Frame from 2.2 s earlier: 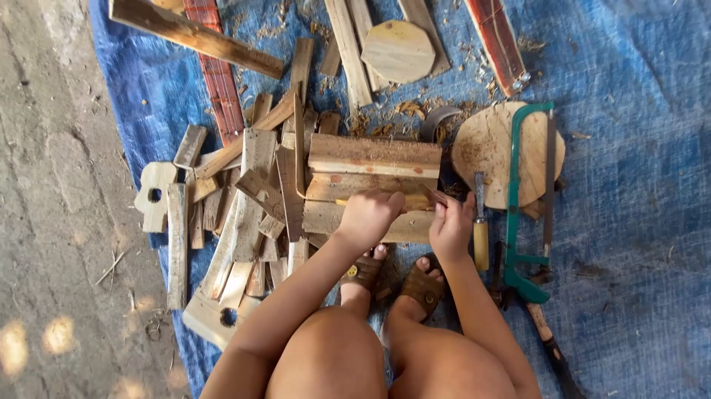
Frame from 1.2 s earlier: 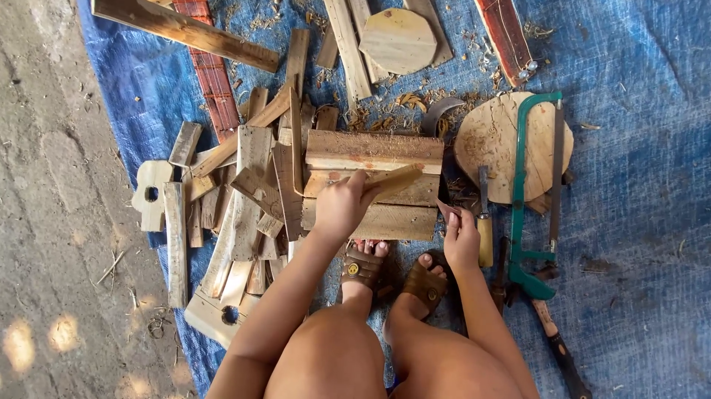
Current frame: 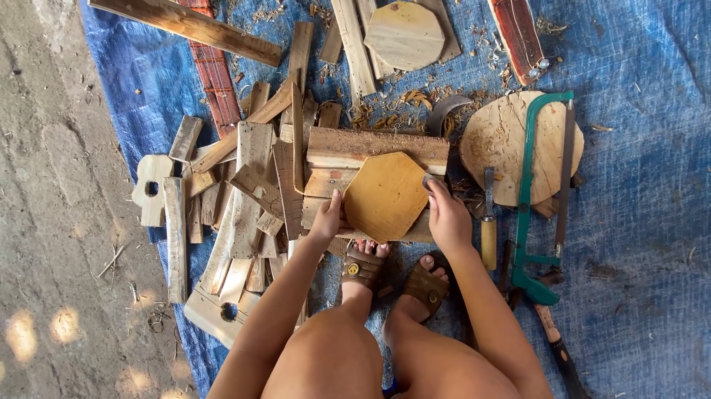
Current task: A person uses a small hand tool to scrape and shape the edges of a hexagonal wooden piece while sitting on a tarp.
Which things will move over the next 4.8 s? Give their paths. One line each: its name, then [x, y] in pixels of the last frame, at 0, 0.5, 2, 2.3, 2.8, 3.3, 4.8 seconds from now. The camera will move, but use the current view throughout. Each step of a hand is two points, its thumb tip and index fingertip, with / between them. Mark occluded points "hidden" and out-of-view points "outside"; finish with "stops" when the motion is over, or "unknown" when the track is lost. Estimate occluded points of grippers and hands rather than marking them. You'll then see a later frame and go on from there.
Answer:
yellow polygonal wooden piece: [387, 197] [386, 192] [388, 188] [390, 189] [387, 185] [387, 182] [396, 195]
small piece of sandpaper: [429, 183] [426, 183] [426, 184] [417, 218] [416, 205] [405, 223] [422, 174]
left hand: [336, 189]/[348, 202] [373, 212]/[349, 165] [385, 243]/[401, 192] [384, 237]/[406, 192] [382, 230]/[400, 188] [385, 221]/[402, 185] [395, 205]/[392, 191]
right hand: [432, 197]/[429, 179] [429, 198]/[426, 181] [427, 203]/[428, 184] [413, 235]/[414, 216] [419, 221]/[419, 205] [411, 237]/[409, 219] [422, 199]/[417, 178]

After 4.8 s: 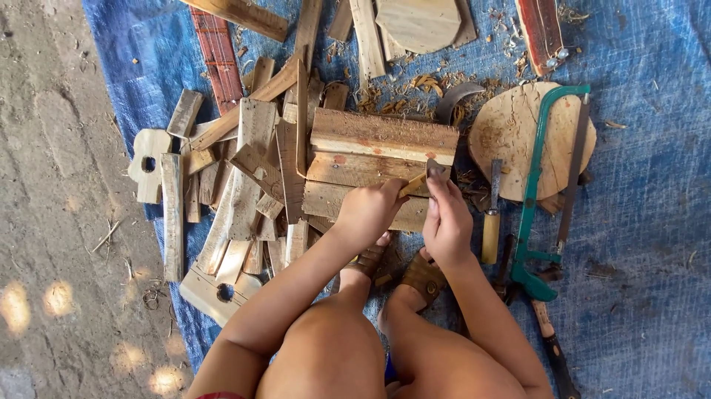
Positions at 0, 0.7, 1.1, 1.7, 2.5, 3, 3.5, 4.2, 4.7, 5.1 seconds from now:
yellow polygonal wooden piece: [404, 190] [408, 197] [409, 201] [417, 200] [413, 195] [407, 193] [389, 186] [384, 189] [392, 200] [390, 202]
small piece of sandpaper: [435, 171] [438, 187] [443, 201] [464, 205] [476, 210] [478, 203] [440, 191] [427, 198] [463, 209] [469, 213]
left hand: [403, 200]/[400, 185] [401, 198]/[402, 201] [406, 205]/[405, 207] [437, 217]/[435, 190] [347, 157]/[384, 164] [395, 200]/[388, 189] [383, 201]/[389, 185] [379, 202]/[391, 188] [397, 237]/[410, 193] [403, 247]/[401, 189]
right hand: [433, 196]/[429, 174] [441, 214]/[433, 195] [453, 217]/[445, 198] [442, 207]/[459, 194] [462, 210]/[477, 202] [472, 202]/[478, 198] [443, 200]/[441, 186] [435, 210]/[429, 191] [467, 216]/[467, 199] [417, 233]/[427, 207]

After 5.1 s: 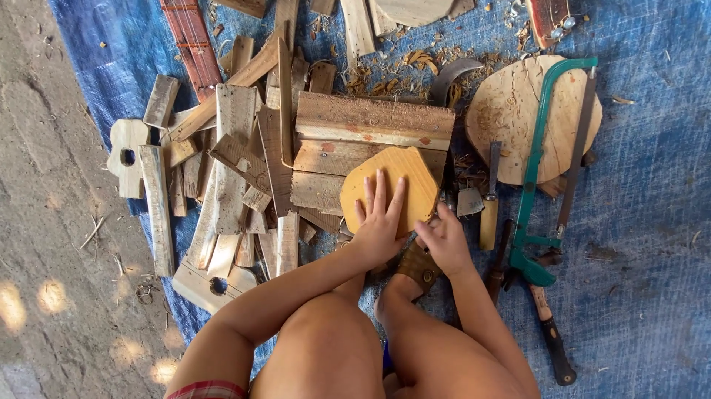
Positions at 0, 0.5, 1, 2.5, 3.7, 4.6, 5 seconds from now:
yellow polygonal wooden piece: [390, 192] [394, 217] [391, 172] [377, 195] [379, 189] stops
chisel with pale wooden handle: [491, 196] [491, 196] [511, 198] [475, 235] [451, 211] [442, 208] [443, 208]
left hand: [404, 239]/[401, 178] [392, 205]/[415, 153] [393, 187]/[382, 175] [388, 175]/[371, 160] [394, 222]/[386, 149] stops
right hand: [419, 223]/[428, 195] [423, 225]/[427, 204] [492, 206]/[501, 201] [453, 249]/[462, 234] [468, 210]/[485, 203] [462, 207]/[485, 206] [458, 207]/[482, 206]

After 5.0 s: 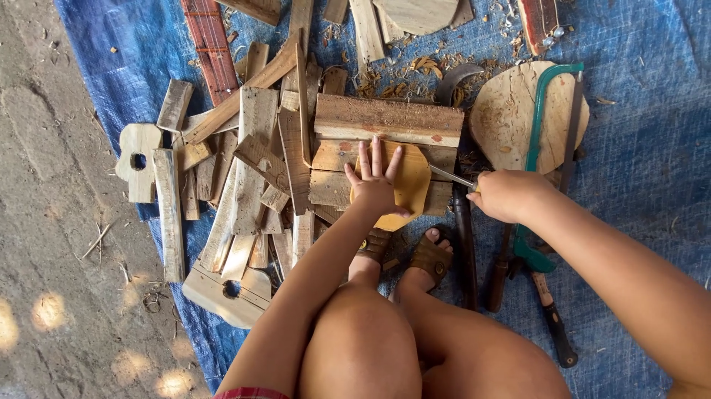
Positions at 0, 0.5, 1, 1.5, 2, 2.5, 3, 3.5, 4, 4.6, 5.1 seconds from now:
chisel with pale wooden handle: [478, 187] [473, 186] [464, 188] [476, 201] [478, 205] [475, 196] [475, 199] [472, 200] [477, 199] [472, 190] [473, 182]
right hand: [473, 195]/[494, 193] [467, 191]/[484, 202] [455, 183]/[473, 201] [470, 201]/[486, 202] [481, 215]/[489, 201] [470, 199]/[482, 205] [463, 197]/[478, 210] [459, 196]/[475, 205] [474, 204]/[487, 203] [466, 192]/[483, 203] [461, 179]/[481, 187]

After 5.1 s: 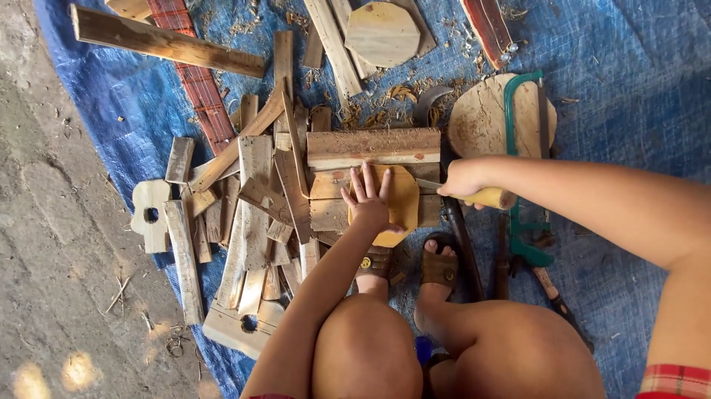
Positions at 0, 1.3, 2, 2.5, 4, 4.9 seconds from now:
chisel with pale wooden handle: [453, 191] [506, 179] stops
hooked billhook knife with dark handle: [451, 206] [451, 206] [451, 206] [451, 206] [477, 194] [473, 202]
left hand: [403, 231]/[385, 168] [403, 234]/[387, 169] [403, 234]/[386, 168] [405, 233]/[387, 169] [385, 212]/[369, 164] [379, 212]/[348, 187]
right hand: [445, 190]/[465, 195] [496, 205]/[513, 191] [514, 229]/[525, 242] [515, 236]/[525, 243] [481, 223]/[464, 230] [460, 238]/[459, 242]

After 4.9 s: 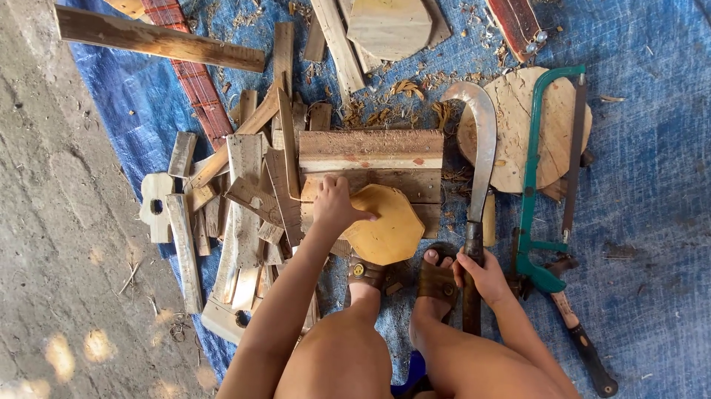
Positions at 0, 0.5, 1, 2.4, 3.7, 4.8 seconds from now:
yellow polygonal wooden piece: [381, 224] [369, 197] [377, 174] [381, 178] [381, 180] [380, 187]
hooked billhook knife with dark handle: [475, 215] [467, 216] [437, 212] [431, 207] [431, 203] [424, 201]
left hand: [374, 220]/[344, 192] [370, 191]/[358, 183] [381, 177]/[372, 169] [381, 181]/[365, 187] [381, 182]/[367, 188] [382, 190]/[367, 196]
right hand: [459, 253]/[458, 257] [478, 246]/[458, 254] [459, 255]/[456, 253] [448, 246]/[452, 247] [452, 245]/[463, 245] [444, 246]/[456, 249]

